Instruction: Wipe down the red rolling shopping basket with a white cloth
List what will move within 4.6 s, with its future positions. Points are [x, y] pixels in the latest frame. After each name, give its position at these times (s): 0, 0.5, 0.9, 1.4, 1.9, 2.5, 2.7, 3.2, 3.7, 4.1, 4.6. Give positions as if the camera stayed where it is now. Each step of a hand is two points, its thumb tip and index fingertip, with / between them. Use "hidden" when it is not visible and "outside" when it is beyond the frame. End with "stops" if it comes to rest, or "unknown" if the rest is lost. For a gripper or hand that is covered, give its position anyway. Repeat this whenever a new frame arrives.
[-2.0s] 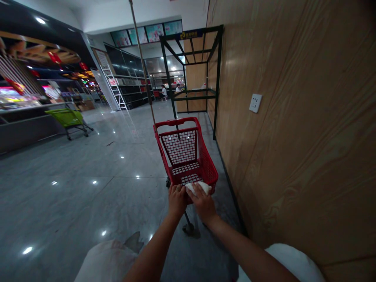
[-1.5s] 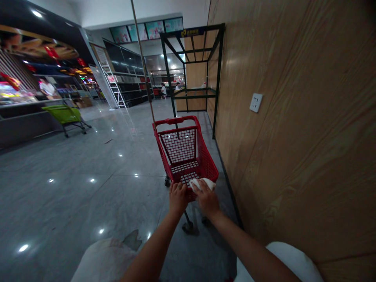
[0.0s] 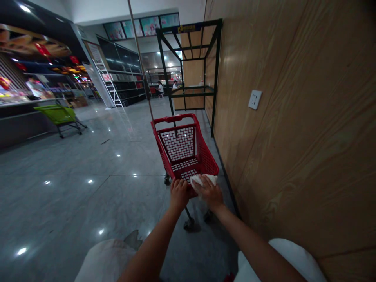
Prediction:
white cloth: [204, 180] [201, 179] [207, 177] [214, 174] [214, 174] [217, 174] [204, 180] [205, 178] [207, 178] [213, 175] [207, 180]
right hand: [204, 188]/[193, 180] [200, 188]/[190, 180] [205, 184]/[198, 175] [213, 179]/[206, 171] [214, 179]/[206, 171] [217, 180]/[208, 170] [204, 188]/[195, 179] [200, 187]/[194, 179] [205, 185]/[198, 177] [212, 181]/[203, 173] [207, 187]/[197, 178]

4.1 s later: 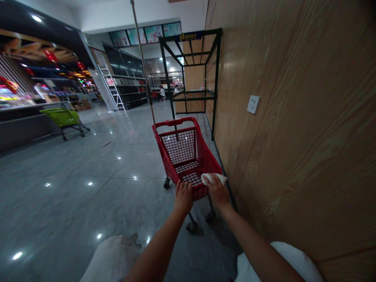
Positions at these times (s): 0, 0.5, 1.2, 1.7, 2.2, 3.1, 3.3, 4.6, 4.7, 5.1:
red rolling shopping basket: [187, 160] [187, 160] [187, 160] [186, 161] [185, 160] [175, 169] [175, 170] [174, 166] stops
white cloth: [213, 179] [207, 183] [214, 179] [207, 184] [202, 187] [174, 201] [170, 199] [199, 161] [191, 166] [194, 164]
left hand: [189, 191]/[193, 188] [190, 191]/[193, 188] [188, 193]/[191, 189] [187, 194]/[188, 192] [188, 192]/[188, 191] [136, 202]/[144, 189] [140, 202]/[150, 186] [169, 197]/[174, 186] [170, 198]/[174, 186] [172, 194]/[175, 193]
right hand: [212, 185]/[203, 176] [207, 191]/[196, 181] [212, 186]/[203, 177] [206, 191]/[196, 182] [202, 195]/[190, 187] [172, 213]/[161, 207] [167, 210]/[157, 206] [197, 169]/[191, 164] [190, 176]/[184, 171] [194, 173]/[186, 171]

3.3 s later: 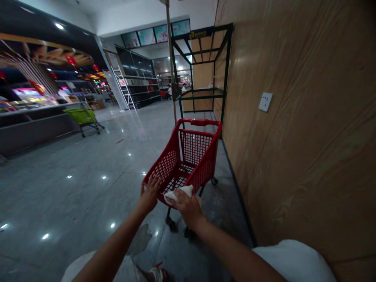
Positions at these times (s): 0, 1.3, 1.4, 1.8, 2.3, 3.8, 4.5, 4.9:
red rolling shopping basket: [184, 166] [183, 163] [182, 163] [181, 164] [179, 162] [190, 163] stops
white cloth: [180, 193] [208, 158] [200, 163] [203, 161] [193, 166] [198, 170] [198, 171] [223, 156]
left hand: [152, 194]/[161, 180] [179, 191]/[183, 181] [180, 192]/[183, 182] [182, 188]/[184, 188] [173, 186]/[178, 180] [181, 188]/[186, 172] stops
right hand: [177, 203]/[168, 198] [206, 166]/[199, 161] [199, 172]/[192, 168] [202, 170]/[195, 168] [192, 174]/[185, 171] [200, 178]/[190, 169] [196, 178]/[189, 169] [221, 164]/[213, 159]

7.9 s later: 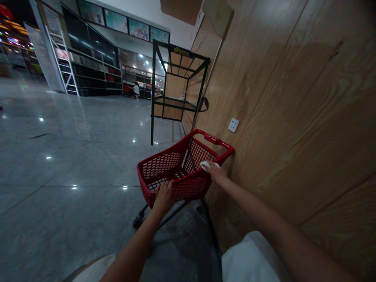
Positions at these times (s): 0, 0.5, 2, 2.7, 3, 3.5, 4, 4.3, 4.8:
red rolling shopping basket: [180, 169] [180, 169] [179, 168] [173, 171] [170, 173] [164, 173] [155, 179] [152, 180] [144, 182]
white cloth: [209, 165] [185, 176] [202, 167] [208, 161] [203, 167] [199, 164] [197, 155] [177, 177] [181, 165]
left hand: [172, 193]/[174, 181] [171, 190]/[172, 177] [163, 194]/[164, 180] [158, 178]/[159, 163] [185, 172]/[184, 160] [206, 177]/[197, 182] [184, 194]/[176, 202] [170, 194]/[161, 200] [172, 179]/[170, 165]
right hand: [212, 173]/[201, 166] [190, 189]/[180, 175] [204, 173]/[196, 166] [207, 166]/[201, 162] [204, 174]/[195, 169] [203, 170]/[194, 165] [196, 156]/[189, 152] [178, 180]/[167, 176] [185, 170]/[174, 165]

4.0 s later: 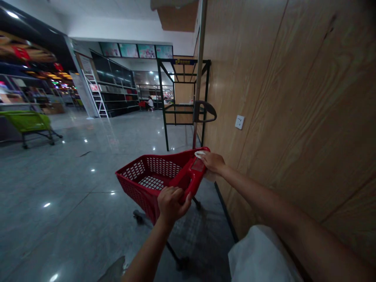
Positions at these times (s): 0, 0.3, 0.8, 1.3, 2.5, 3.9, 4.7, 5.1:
red rolling shopping basket: [163, 182] [160, 183] [155, 185] [153, 183] [154, 187] [180, 175] [183, 174] [185, 172]
white cloth: [201, 157] [181, 179] [185, 168] [191, 162] [183, 190] [183, 177] [178, 180] [189, 177]
left hand: [188, 193]/[182, 201] [175, 193]/[169, 200] [178, 181]/[176, 168] [177, 189]/[171, 173] [153, 199]/[158, 182] [176, 182]/[170, 184] [169, 179]/[168, 182] [169, 174]/[169, 177]
right hand: [199, 158]/[194, 155] [182, 181]/[173, 179] [189, 172]/[179, 168] [192, 163]/[187, 164] [181, 189]/[175, 186] [182, 173]/[181, 168] [181, 181]/[177, 176] [188, 179]/[185, 173]

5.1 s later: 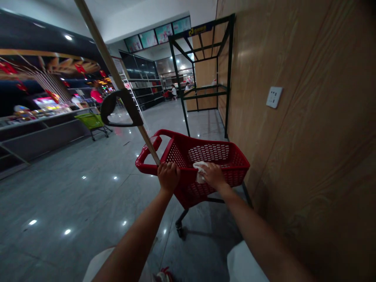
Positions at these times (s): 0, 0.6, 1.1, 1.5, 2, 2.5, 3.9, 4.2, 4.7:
white cloth: [200, 170] [215, 170] [187, 174] [216, 173] [197, 176] [199, 175] [212, 175] [208, 175] [197, 176]
left hand: [177, 167]/[177, 169] [185, 165]/[181, 170] [184, 166]/[182, 171] stops
right hand: [199, 172]/[197, 165] [213, 171]/[212, 166] [187, 172]/[185, 166] [213, 173]/[213, 167] [196, 173]/[193, 168] [198, 174]/[195, 167] [211, 176]/[208, 168] [206, 175]/[202, 168] [196, 175]/[193, 169]

